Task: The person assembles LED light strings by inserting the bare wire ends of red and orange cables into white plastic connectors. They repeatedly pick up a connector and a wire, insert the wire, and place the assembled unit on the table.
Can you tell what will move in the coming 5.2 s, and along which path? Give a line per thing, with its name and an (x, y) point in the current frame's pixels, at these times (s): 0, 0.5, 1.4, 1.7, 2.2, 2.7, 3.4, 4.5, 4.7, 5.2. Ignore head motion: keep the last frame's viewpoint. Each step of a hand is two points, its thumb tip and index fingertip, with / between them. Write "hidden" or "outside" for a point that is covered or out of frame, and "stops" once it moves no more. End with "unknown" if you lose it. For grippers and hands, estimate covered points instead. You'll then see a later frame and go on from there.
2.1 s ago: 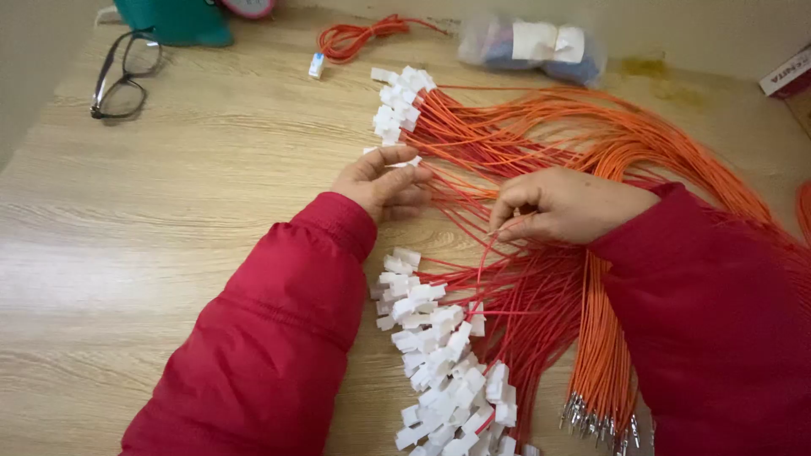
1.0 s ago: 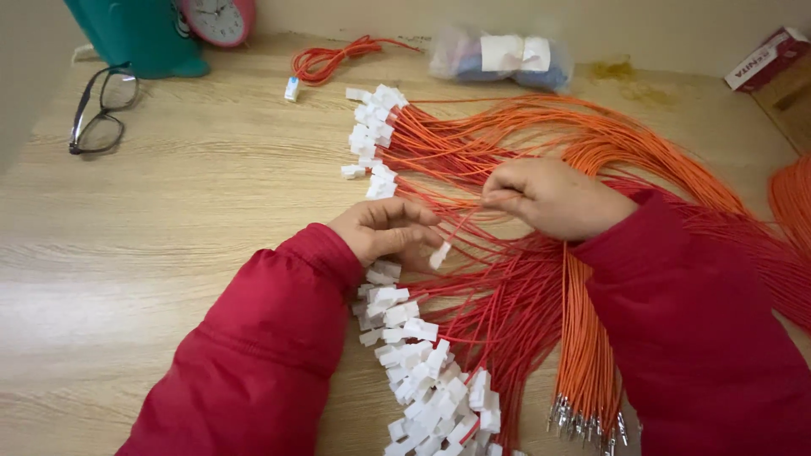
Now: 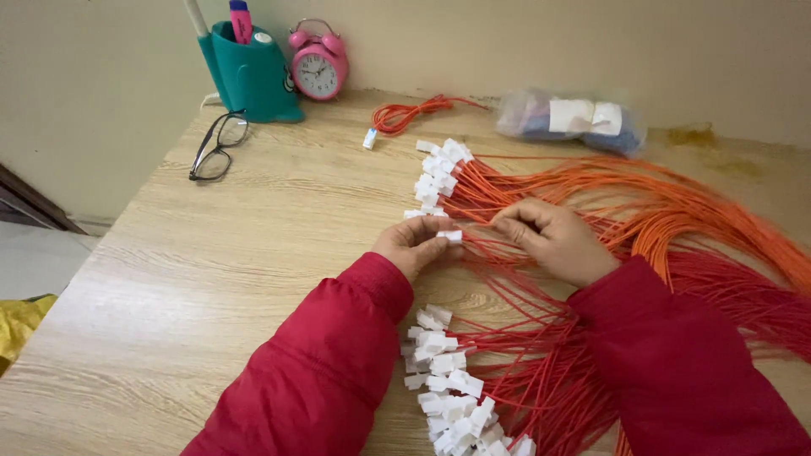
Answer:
orange wire with metal terminal: (482, 225) (487, 228) (486, 235) (484, 237) (478, 240) (478, 241) (475, 242) hidden hidden hidden
bunch of assembled red and orange cables: (482, 250) (482, 250) (482, 250) (482, 250) (482, 250) (482, 250) (482, 250) (495, 209) (516, 161) (492, 170)
left hand: (452, 241)/(456, 223) (447, 238)/(448, 219) (444, 236)/(450, 223) (445, 237)/(450, 224) (448, 237)/(453, 224) (452, 240)/(457, 226) (452, 244)/(457, 229) (396, 213)/(394, 192) (406, 216)/(403, 194) (420, 218)/(417, 198)
right hand: (498, 219)/(491, 223) (501, 231)/(497, 231) (501, 238)/(499, 240) (496, 238)/(495, 241) (489, 244)/(488, 245) (485, 245)/(487, 246) (483, 247)/(480, 248) (505, 236)/(512, 226) (517, 186)/(528, 181) (488, 183)/(500, 180)

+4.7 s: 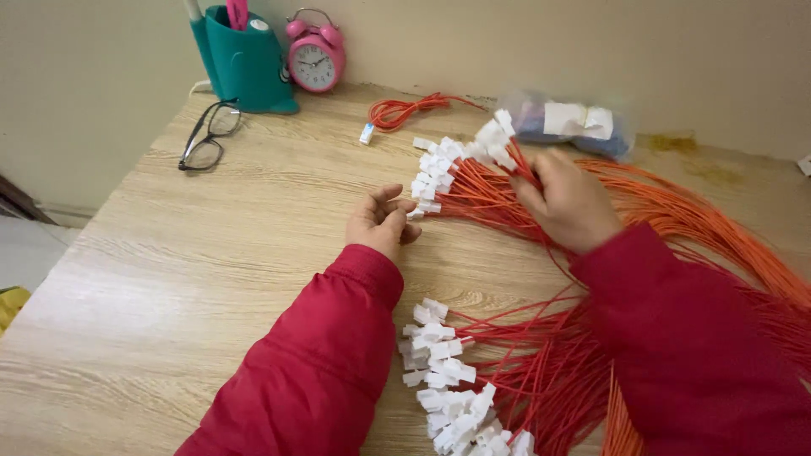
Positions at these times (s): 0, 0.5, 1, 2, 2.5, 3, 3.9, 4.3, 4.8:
bunch of assembled red and orange cables: (517, 161) (490, 170) (495, 186) stops
red wire with white connector: hidden hidden hidden (443, 246) (432, 216) (429, 221) (430, 224) (428, 226) (436, 210)
red wire with white connector: hidden hidden hidden (451, 270) (424, 241) (420, 240) (422, 240) (421, 240) (436, 225)
orange wire with metal terminal: hidden hidden hidden hidden hidden hidden hidden (593, 385) (515, 180)
left hand: (402, 213)/(400, 191) (417, 215)/(414, 195) (425, 220)/(426, 200) (453, 220)/(480, 241) (425, 207)/(445, 211) (422, 203)/(438, 207) (428, 205)/(442, 210) (427, 208)/(441, 213) (427, 208)/(429, 201)
right hand: (516, 186)/(526, 181) (485, 183)/(497, 179) (531, 298)/(517, 295) (545, 254)/(533, 253) (541, 237)/(533, 227) (630, 324)/(621, 321) (633, 341)/(645, 344) (618, 368)/(607, 363) (529, 185)/(522, 174)

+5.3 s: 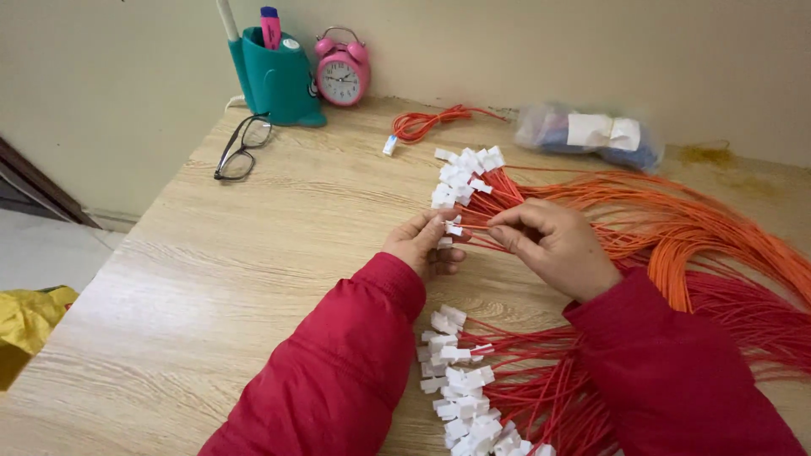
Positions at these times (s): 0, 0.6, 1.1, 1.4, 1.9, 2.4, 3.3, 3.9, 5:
orange wire with metal terminal: (482, 228) (490, 228) (494, 222) (495, 226) (499, 227) (500, 228) (494, 232) (489, 232) (487, 235)
left hand: (445, 217)/(454, 212) (446, 214)/(454, 223) (448, 212)/(451, 224) (449, 228)/(453, 214) (447, 231)/(450, 213) (449, 231)/(450, 214) (451, 232)/(454, 215) (454, 236)/(456, 218) (457, 238)/(456, 224)
right hand: (494, 229)/(490, 225) (503, 233)/(499, 229) (514, 226)/(507, 229) (511, 228)/(508, 230) (518, 228)/(514, 237) (519, 229)/(516, 236) (510, 235)/(505, 236) (504, 235)/(501, 236) (499, 241)/(498, 238)

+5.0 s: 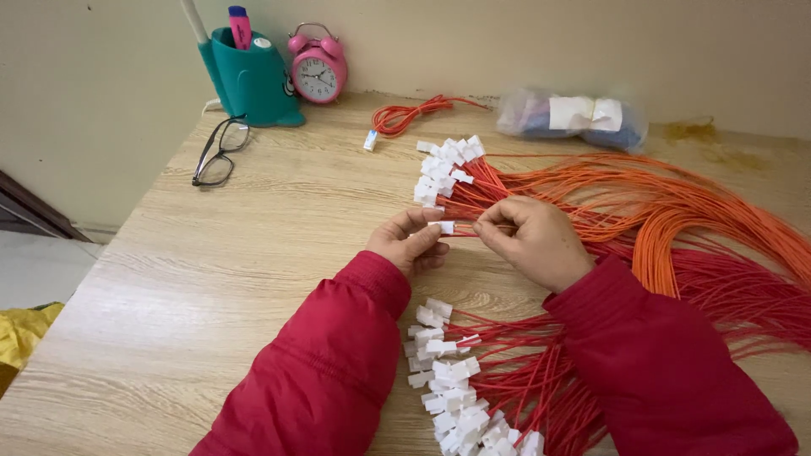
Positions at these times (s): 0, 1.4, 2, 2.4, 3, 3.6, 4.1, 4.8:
red wire with white connector: hidden hidden (466, 238) (467, 240) (465, 242) (466, 242) (464, 243) (420, 234)
orange wire with metal terminal: hidden hidden hidden hidden (635, 378) (624, 354) (603, 224) (452, 222)
right hand: (479, 231)/(479, 228) (533, 195)/(520, 188) (636, 319)/(631, 319) (642, 303)/(642, 310) (679, 331)/(672, 320) (653, 296)/(633, 300) (604, 224)/(589, 228) (457, 227)/(452, 226)

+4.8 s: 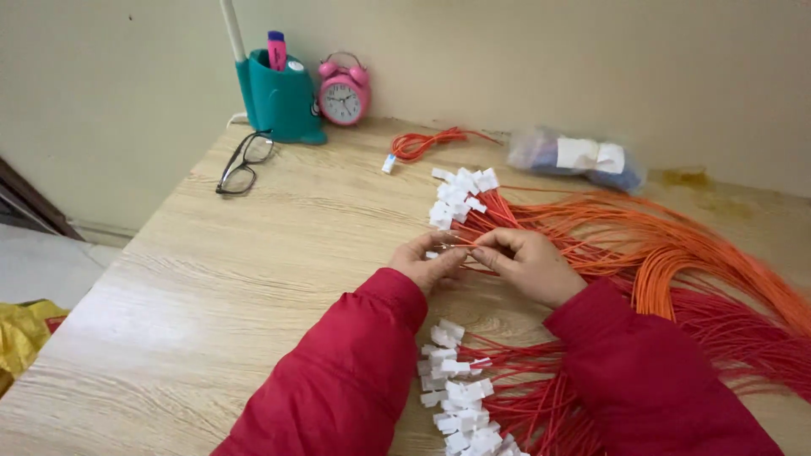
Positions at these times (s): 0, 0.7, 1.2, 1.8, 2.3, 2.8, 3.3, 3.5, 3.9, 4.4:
red wire with white connector: (433, 255) (434, 247) (449, 242) stops
orange wire with metal terminal: (466, 246) (486, 267) (482, 246) (483, 247) (485, 247) (490, 245) (488, 247) (485, 246) stops
left hand: (464, 252)/(457, 235) (441, 258)/(443, 231) (441, 237)/(446, 225) (447, 236)/(453, 226) (443, 241)/(445, 219) (443, 242)/(446, 226) stops
right hand: (474, 250)/(469, 249) (500, 273)/(494, 278) (494, 252)/(485, 249) (491, 250)/(484, 253) (495, 253)/(492, 249) (499, 253)/(497, 247) (495, 250)/(493, 247) stops

